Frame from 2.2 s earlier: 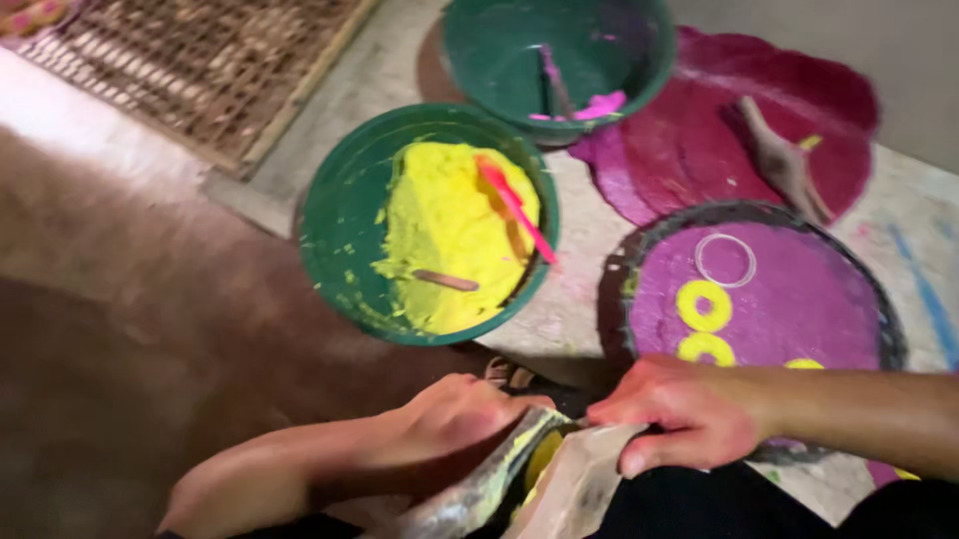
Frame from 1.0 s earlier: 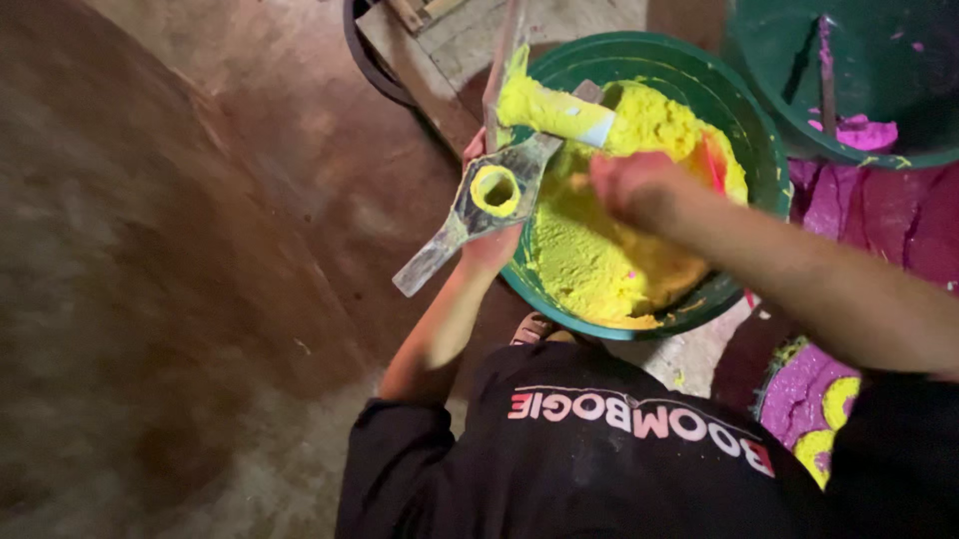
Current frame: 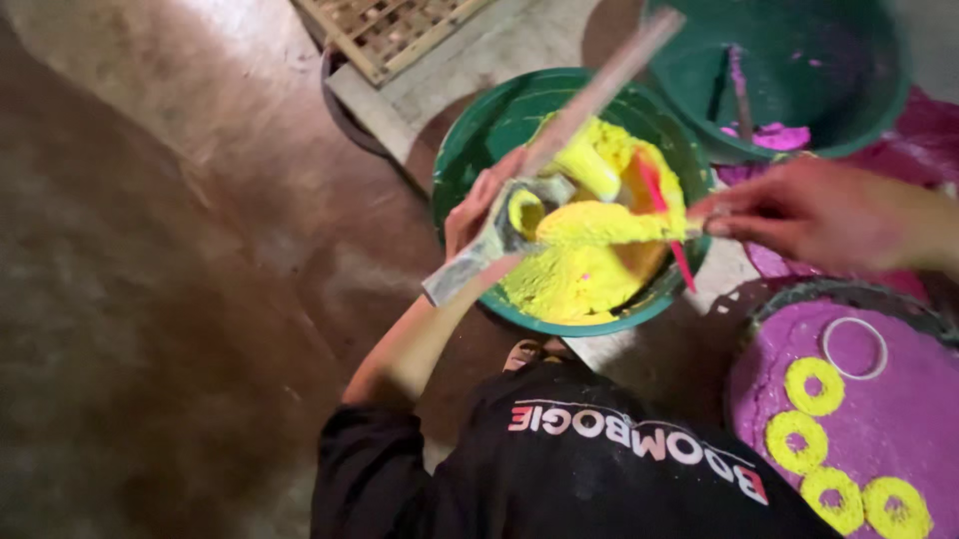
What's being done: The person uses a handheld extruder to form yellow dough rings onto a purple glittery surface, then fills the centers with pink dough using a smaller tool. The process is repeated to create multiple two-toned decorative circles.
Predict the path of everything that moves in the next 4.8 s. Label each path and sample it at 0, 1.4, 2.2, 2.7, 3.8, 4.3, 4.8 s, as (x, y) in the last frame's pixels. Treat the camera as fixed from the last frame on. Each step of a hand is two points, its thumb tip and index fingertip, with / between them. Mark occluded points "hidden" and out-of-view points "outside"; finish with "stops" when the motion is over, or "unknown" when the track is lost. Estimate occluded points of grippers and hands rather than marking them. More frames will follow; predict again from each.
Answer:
extruder barrel with wooden handles and brass tube: (517, 214) (578, 214) (535, 177) (467, 105) (834, 376) outside (915, 416)
extruder plunger with wooden handles: (577, 138) (651, 144) (584, 64) (515, 10) (898, 436) outside outside
wooden dough spatula: (659, 228) hidden (633, 212) (556, 251) (558, 201) stops
round black tray lined with purple mesh: (862, 412) (862, 412) (862, 412) (862, 412) (862, 412) (798, 387) (804, 377)
left hand: (548, 219)/(522, 151) (592, 223)/(603, 156) (572, 171)/(568, 121) (508, 121)/(475, 51) (799, 414)/(872, 412) (789, 263)/(794, 256) (694, 351)/(687, 299)
right hand: (700, 235)/(677, 218) (642, 244)/(641, 222) (655, 247)/(645, 240) (596, 284)/(577, 250) (883, 472)/outside (924, 535)/(914, 471) (903, 513)/(879, 458)

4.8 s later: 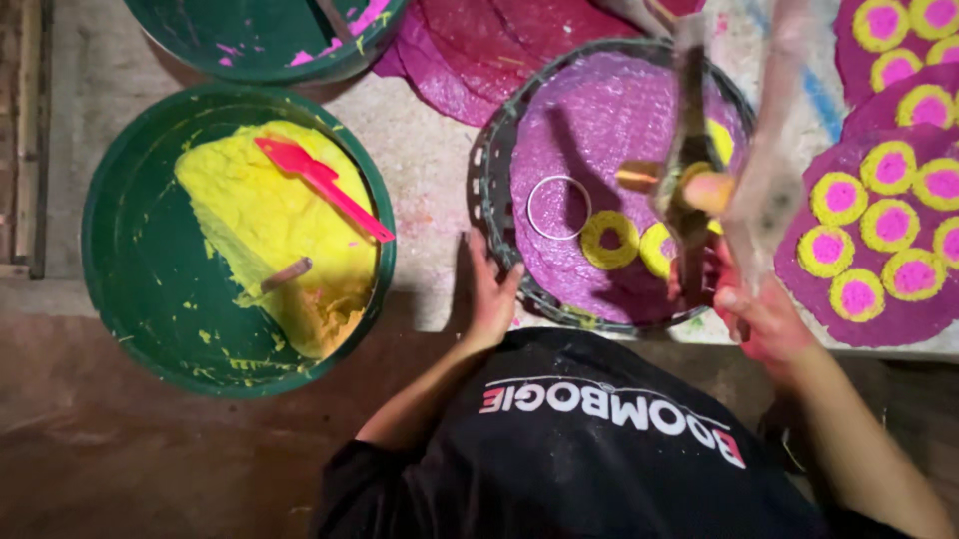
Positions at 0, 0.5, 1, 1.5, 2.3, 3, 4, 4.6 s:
extruder barrel with wooden handles and brass tube: (686, 183) (587, 265) (578, 235) (573, 234) (585, 232) (766, 227) (599, 218) (527, 205)
extruder plunger with wooden handles: (749, 198) (659, 241) (626, 206) (609, 204) (637, 220) (837, 243) (658, 206) (553, 177)
white plastic guide ring: (559, 207) (559, 207) (559, 207) (559, 207) (559, 207) (561, 174) (540, 202) (540, 202)
left hand: (519, 261)/(476, 223) (507, 179)/(546, 123) (494, 118)/(505, 116) (485, 119)/(498, 123) (502, 135)/(542, 124) (566, 208)/(551, 119) (507, 164)/(544, 119) (420, 114)/(443, 128)
right hand: (724, 298)/(696, 234) (710, 280)/(648, 296) (680, 233)/(662, 276) (653, 228)/(642, 271) (693, 245)/(678, 288) (870, 306)/(769, 279) (693, 242)/(652, 263) (586, 194)/(603, 221)

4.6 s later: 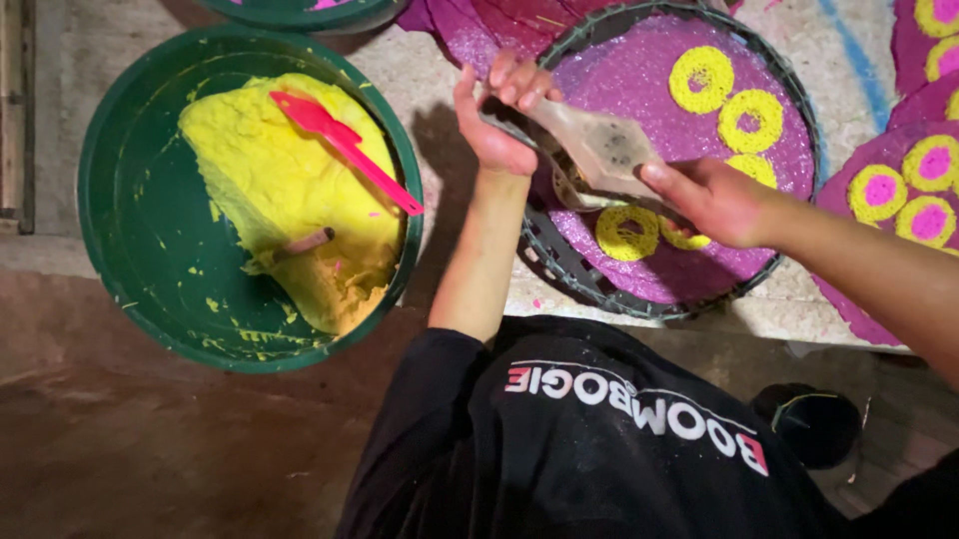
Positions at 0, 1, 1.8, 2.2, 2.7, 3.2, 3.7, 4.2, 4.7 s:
extruder barrel with wooden handles and brass tube: (577, 180) (624, 143) (887, 239) (898, 294) (598, 346) outside (223, 412) (109, 401) (108, 397)
extruder plunger with wooden handles: (608, 150) (680, 131) (955, 249) outside (671, 390) outside (192, 291) (14, 331) (11, 336)
wooden dough spatula: (306, 241) (306, 241) (306, 241) (306, 241) (306, 241) (306, 241) (277, 262) (250, 282) hidden
white plastic guide ring: (588, 176) (588, 176) (648, 149) (674, 153) (675, 169) stops
left hand: (468, 71)/(493, 88) (539, 61)/(579, 52) (627, 187)/(647, 85) (663, 186)/(700, 90) (655, 427)/(678, 379) (453, 493)/(467, 474) (252, 420)/(277, 395) (119, 360)/(33, 374) (110, 379)/(43, 369)
right hand: (645, 171)/(652, 200) (728, 152)/(742, 184) (932, 323)/(837, 287) (926, 384)/(843, 332) (710, 439)/(744, 359) outside (178, 262)/(109, 282) (274, 279)/(235, 275) (144, 208)/(152, 196)

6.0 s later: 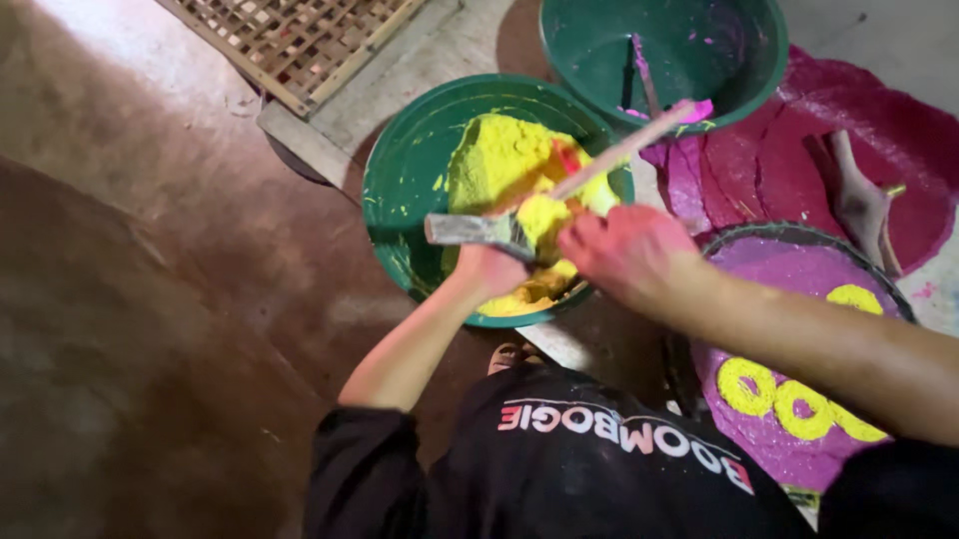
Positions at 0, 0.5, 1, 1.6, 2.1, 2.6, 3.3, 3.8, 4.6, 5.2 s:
extruder barrel with wooden handles and brass tube: (521, 229) (527, 228) (504, 228) (491, 210) (434, 193) (468, 185) (442, 141) (691, 307) (776, 397) (933, 418)
extruder plunger with wooden handles: (599, 168) (596, 159) (587, 144) (552, 127) (467, 105) (497, 66) (514, 38) outside (830, 447) outside
wooden dough spatula: hidden hidden (576, 212) (576, 198) (601, 164) (573, 185) (545, 216) stops
white plastic guide ring: (834, 377) (834, 377) (834, 377) (834, 377) (834, 377) (834, 377) (834, 377) (834, 377) (834, 377) (813, 357)
left hand: (553, 243)/(549, 205) (546, 226)/(544, 171) (527, 217)/(532, 155) (508, 197)/(500, 143) (474, 183)/(458, 144) (502, 185)/(486, 138) (489, 169)/(483, 137) (708, 321)/(709, 297) (771, 421)/(807, 403) (771, 358)/(804, 346)
right hand: (595, 256)/(580, 236) (597, 250)/(587, 227) (657, 242)/(622, 210) (679, 224)/(628, 202) (676, 207)/(656, 176) (606, 232)/(594, 205) (575, 230)/(570, 179) outside (815, 459)/(853, 446) (899, 537)/(904, 481)

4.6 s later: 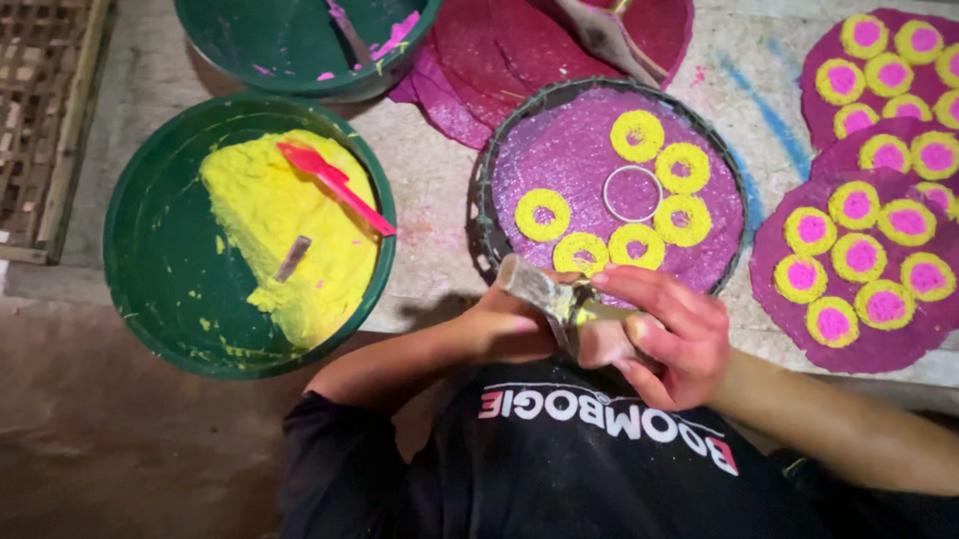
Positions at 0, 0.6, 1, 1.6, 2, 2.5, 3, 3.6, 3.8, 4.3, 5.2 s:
extruder barrel with wooden handles and brass tube: (566, 307) (734, 186) (778, 193) (617, 271) (647, 222) (613, 216) (605, 178) (730, 227) (781, 237) (830, 256) (786, 223)
extruder plunger with wooden handles: (611, 338) (805, 207) (858, 228) (679, 251) (701, 202) (650, 197) (651, 180) (795, 234) (844, 255) (883, 291) (835, 260)
white plastic guide ring: (632, 193) (630, 193) (609, 200) (613, 210) (613, 210) (613, 210) (613, 210) (613, 210) (613, 205) (609, 194) (537, 208)
left hand: (567, 338)/(598, 287) (603, 215)/(621, 186) (576, 232)/(589, 214) (568, 151)/(638, 111) (591, 110)/(601, 102) (547, 109)/(568, 111) (566, 77)/(578, 84) (625, 217)/(612, 164) (612, 251)/(606, 170) (610, 231)/(598, 154) (542, 251)/(518, 177)
right hand: (609, 354)/(623, 329) (754, 315)/(746, 252) (781, 307)/(763, 251) (708, 295)/(647, 321) (743, 230)/(711, 277) (688, 225)/(672, 279) (678, 213)/(665, 241) (830, 274)/(756, 291) (873, 316)/(770, 289) (898, 352)/(823, 335) (845, 307)/(770, 287)

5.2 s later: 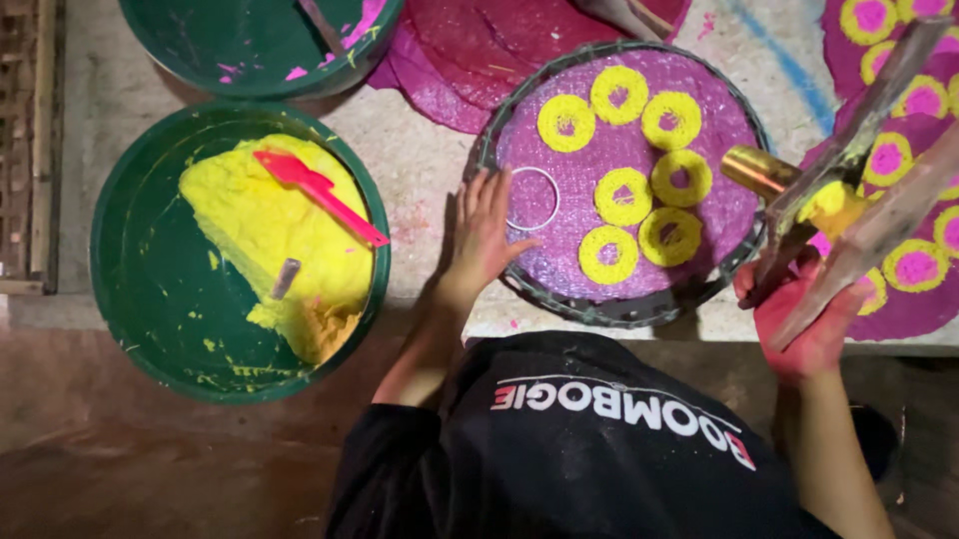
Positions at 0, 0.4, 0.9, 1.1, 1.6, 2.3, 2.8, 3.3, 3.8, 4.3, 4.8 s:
extruder barrel with wooden handles and brass tube: (809, 198) (785, 208) (652, 202) (592, 218) (540, 190) (530, 175) (677, 154) (776, 209) (757, 221) (470, 452) outside
extruder plunger with wooden handles: (866, 240) (837, 241) (711, 208) (640, 187) (569, 161) (558, 156) (726, 146) (830, 217) (808, 228) (535, 491) outside
white plastic guide ring: (527, 198) (553, 190) (551, 189) (551, 189) (551, 189) (551, 189) (556, 187) (560, 190) (543, 252) (535, 284) (535, 284)
left hand: (539, 239)/(506, 164) (562, 228)/(541, 155) (568, 169)/(561, 110) (473, 87)/(546, 64) (426, 96)/(453, 112) (423, 76)/(447, 98) (569, 190)/(529, 134) (577, 227)/(524, 164) (560, 285)/(522, 215) (517, 452)/(541, 415) (295, 536)/(327, 521)
right hand: (875, 296)/(790, 269) (841, 300)/(780, 284) (731, 261)/(683, 271) (676, 212)/(657, 261) (600, 178)/(620, 218) (590, 174)/(599, 191) (759, 174)/(745, 209) (840, 275)/(754, 281) (817, 292)/(740, 293) (561, 473)/(541, 379) outside/(472, 538)

